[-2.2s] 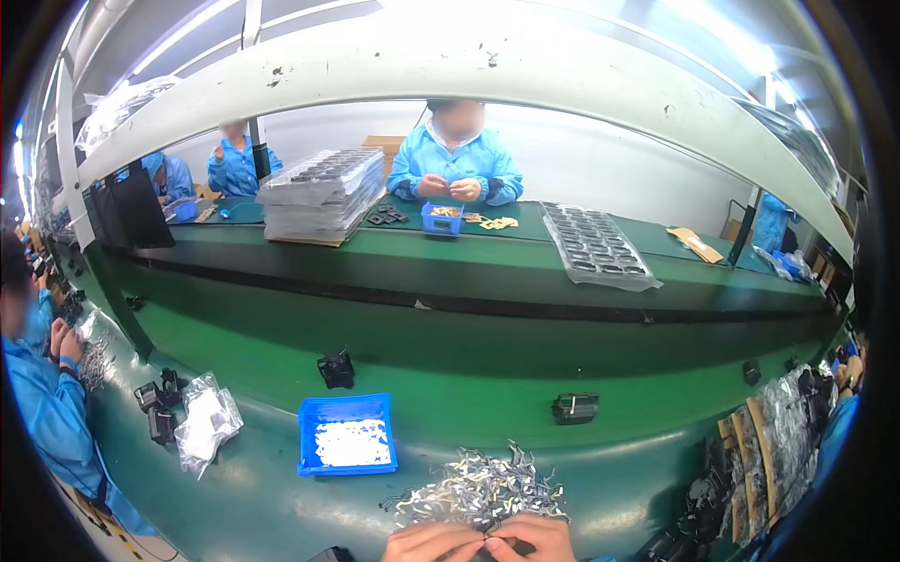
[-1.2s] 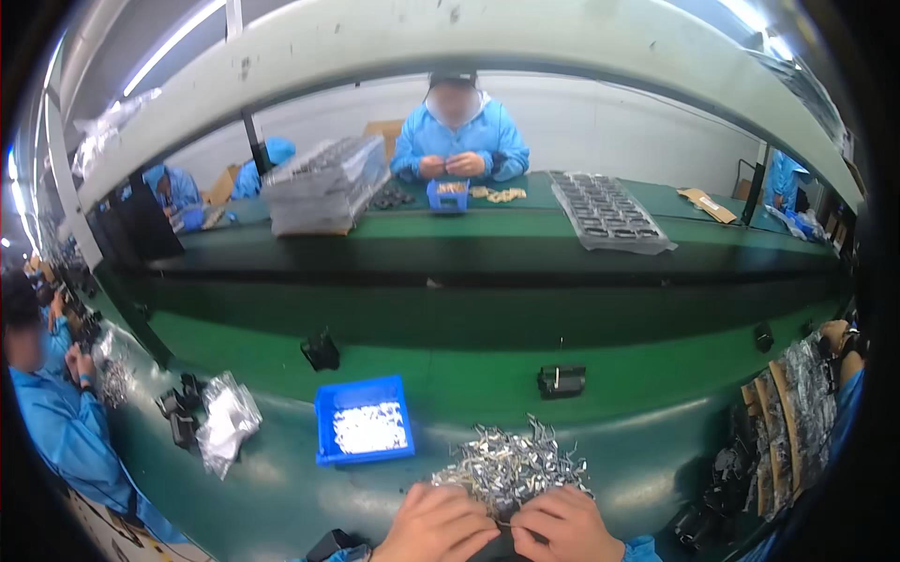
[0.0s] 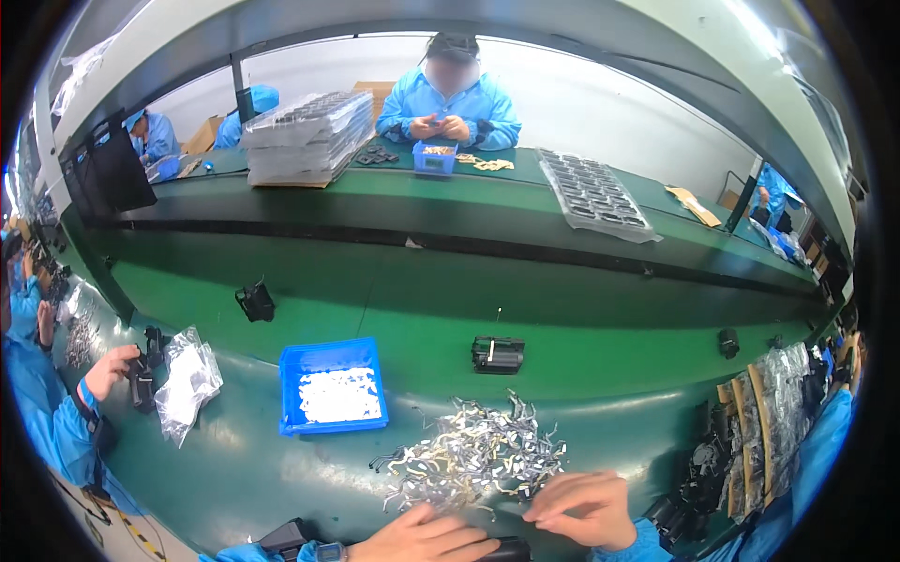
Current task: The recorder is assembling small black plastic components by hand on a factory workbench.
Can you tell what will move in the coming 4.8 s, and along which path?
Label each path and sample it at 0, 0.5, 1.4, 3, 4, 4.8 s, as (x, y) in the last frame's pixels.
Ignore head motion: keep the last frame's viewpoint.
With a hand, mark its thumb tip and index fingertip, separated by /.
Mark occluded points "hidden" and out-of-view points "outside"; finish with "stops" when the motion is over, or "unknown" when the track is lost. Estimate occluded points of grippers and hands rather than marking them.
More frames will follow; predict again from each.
black plastic housing: (503, 551) (466, 534) (467, 535) (478, 537) (465, 539) (467, 521)
short wire with connector: (529, 521) (513, 537) (483, 561) hidden hidden hidden
left hand: outside/(492, 543) outside/(487, 528) (455, 549)/(493, 520) (449, 548)/(450, 542) (449, 535)/(444, 529) (461, 552)/(462, 544)
right hand: (531, 523)/(536, 517) outside outside outside/(483, 546) outside/(467, 529) (488, 557)/(489, 546)

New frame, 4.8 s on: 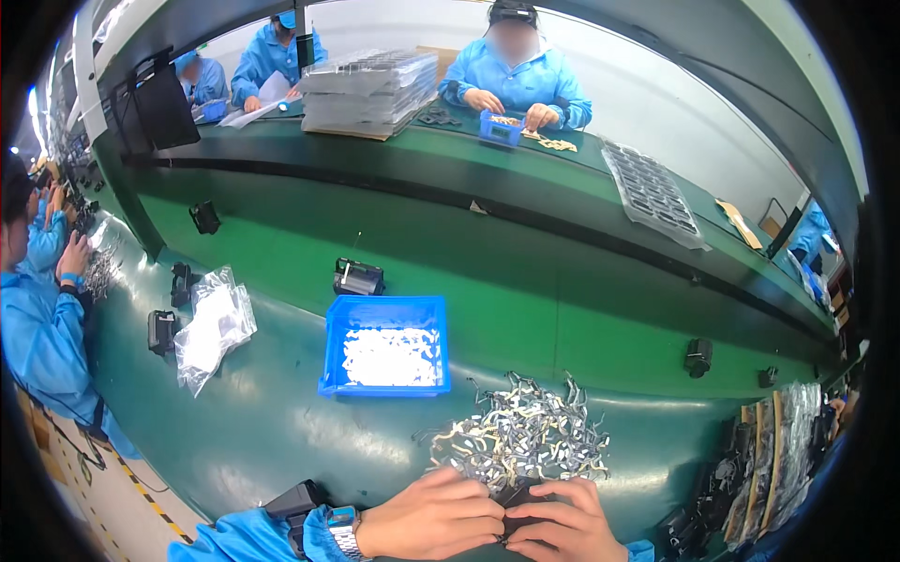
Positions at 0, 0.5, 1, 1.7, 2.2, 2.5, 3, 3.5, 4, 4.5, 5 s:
black plastic housing: (523, 511) (515, 502) (492, 509) (700, 352) stops
black plastic housing: hidden hidden hidden hidden (711, 475) (717, 460) (548, 516) (513, 533) stops
short wire with connector: hidden hidden hidden hidden hidden hidden hidden hidden (519, 482) (505, 499) (501, 500)
left hand: (492, 542)/(494, 533) (497, 541)/(496, 531) (485, 543)/(489, 532) (464, 490)/(466, 479) (469, 496)/(472, 487) (490, 512)/(494, 504) (494, 481)/(498, 473) (486, 478)/(487, 468) (477, 475)/(475, 468) (489, 481)/(488, 475) (486, 479)/(482, 476)
right hand: (514, 548)/(519, 537) (513, 553)/(520, 541) (510, 543)/(490, 502) (588, 366)/(626, 316) (707, 493)/(703, 457) (710, 468)/(712, 441) (546, 496)/(547, 474) (490, 550)/(488, 520) (525, 493)/(529, 478) (507, 493)/(509, 483) (512, 500)/(517, 492)

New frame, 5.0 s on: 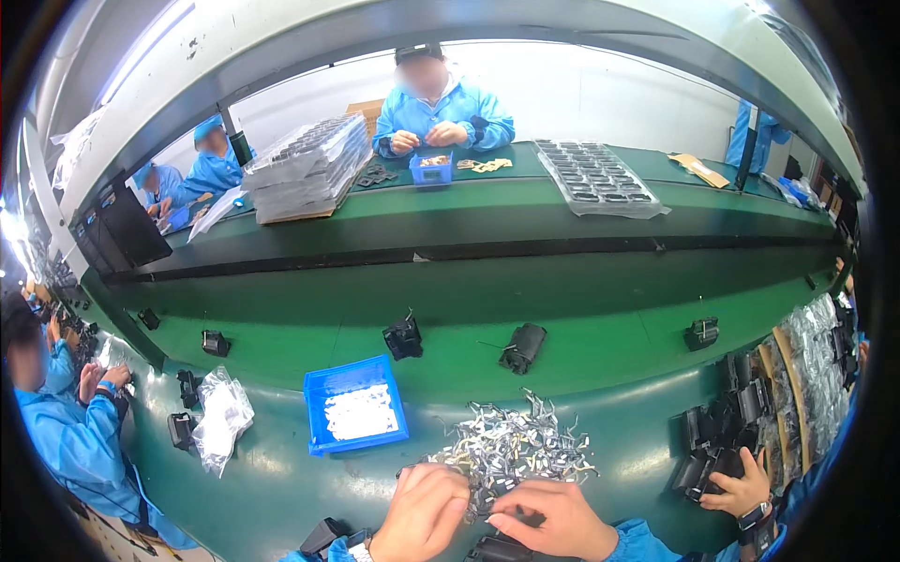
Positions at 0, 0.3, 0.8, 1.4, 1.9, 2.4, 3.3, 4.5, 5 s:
short wire with connector: (487, 517) (493, 519) (494, 521) (499, 520) (493, 516) (543, 524) outside (482, 561) hidden
left hand: (465, 501)/(464, 499) (486, 524)/(478, 511) (484, 518)/(478, 514) (360, 431)/(359, 411) (483, 519)/(481, 508) outside/(496, 541) outside/(500, 530) outside/(504, 525) (475, 561)/(467, 551)
right hand: (497, 515)/(502, 507) (499, 505)/(505, 503) (497, 512)/(503, 508) (508, 508)/(511, 504) (501, 516)/(505, 511) (538, 527)/(547, 517) outside outside outside/(494, 560)

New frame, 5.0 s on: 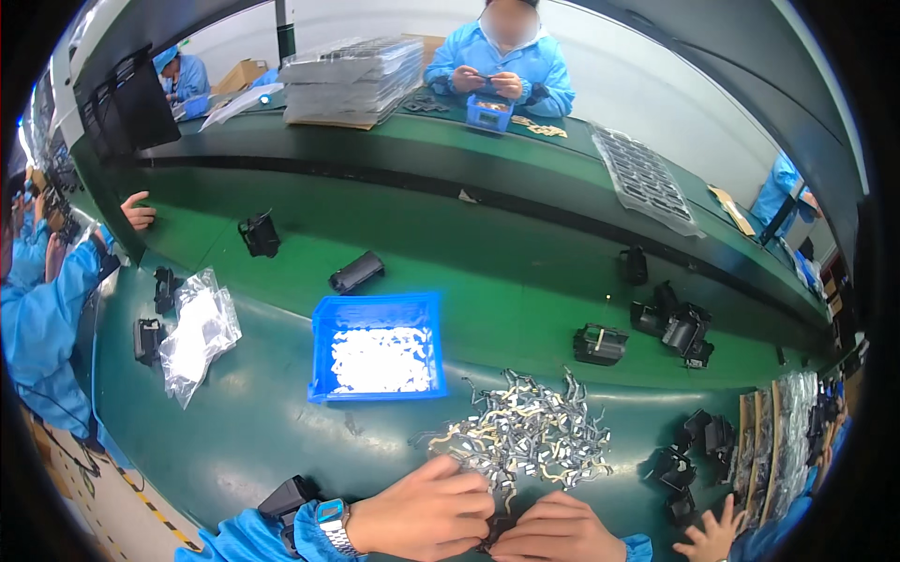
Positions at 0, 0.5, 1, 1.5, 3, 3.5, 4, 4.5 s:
black plastic housing: (503, 531) (513, 535) (507, 533) (513, 528) (521, 536) (675, 346) stops
black plastic housing: hidden hidden hidden hidden (689, 467) (680, 460) (674, 456) (533, 537)
left hand: (478, 547)/(471, 536) (471, 532)/(463, 530) (471, 531)/(463, 527) (490, 522)/(489, 512) (499, 542)/(498, 532) (498, 525)/(492, 515) (493, 525)/(487, 515) (482, 477)/(481, 470)
right hand: (501, 558)/(503, 550) (497, 558)/(503, 524) (498, 556)/(501, 525) (511, 549)/(513, 515) (511, 546)/(503, 515) (642, 352)/(678, 329) (655, 457)/(676, 439) outside/(547, 559)

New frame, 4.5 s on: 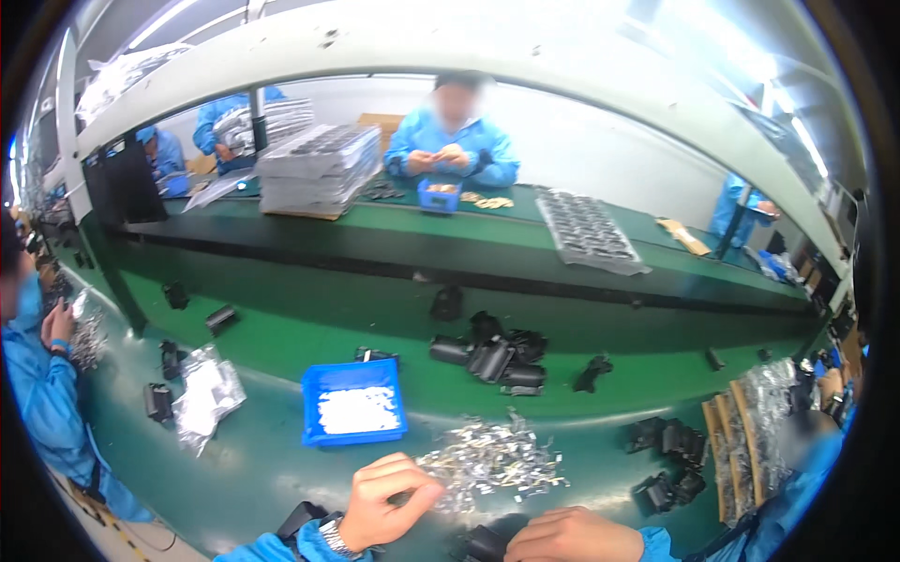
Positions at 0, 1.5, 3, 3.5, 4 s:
left hand: (439, 493)/(437, 488) (469, 533)/(471, 520) (460, 522)/(460, 516) (463, 523)/(462, 517) (335, 434)/(345, 423)
right hand: outside/(514, 561) (479, 526)/(483, 523) stops

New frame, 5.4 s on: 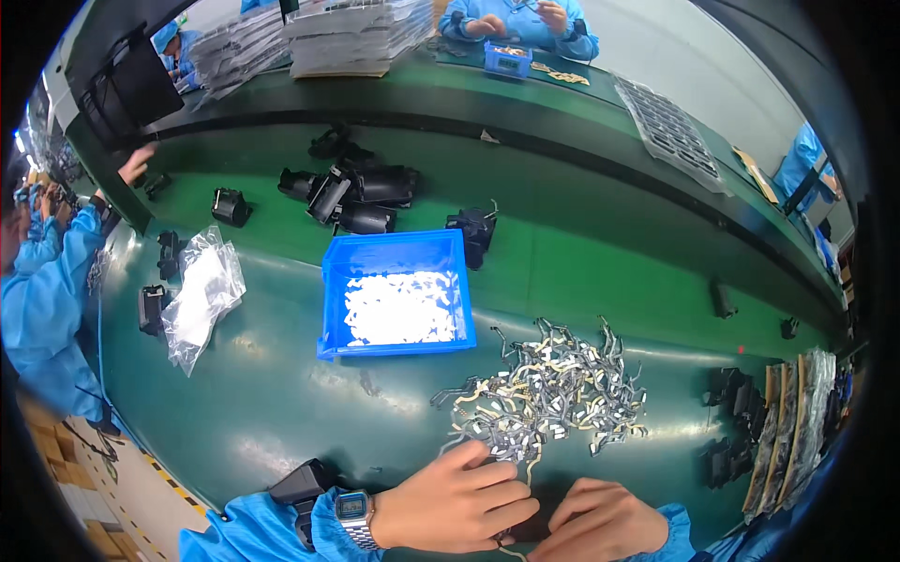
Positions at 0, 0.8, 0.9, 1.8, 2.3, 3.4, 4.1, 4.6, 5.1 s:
black plastic housing: (532, 525) (533, 526) (533, 526) (542, 520) (546, 505) (558, 504) (566, 495) (556, 495) (553, 478)
left hand: (503, 541)/(528, 507) (507, 532)/(533, 499) (507, 532)/(533, 498) (496, 511)/(506, 506) (491, 507)/(497, 504) (506, 517)/(524, 509) (505, 518)/(534, 509) (514, 521)/(523, 510) (521, 512)/(529, 501)
right hand: outside (534, 557)/(534, 553) (531, 557)/(530, 553) (525, 550)/(543, 505) (528, 531)/(540, 484) (535, 522)/(539, 495) (540, 523)/(549, 514) (533, 531)/(544, 523) (542, 522)/(545, 523)

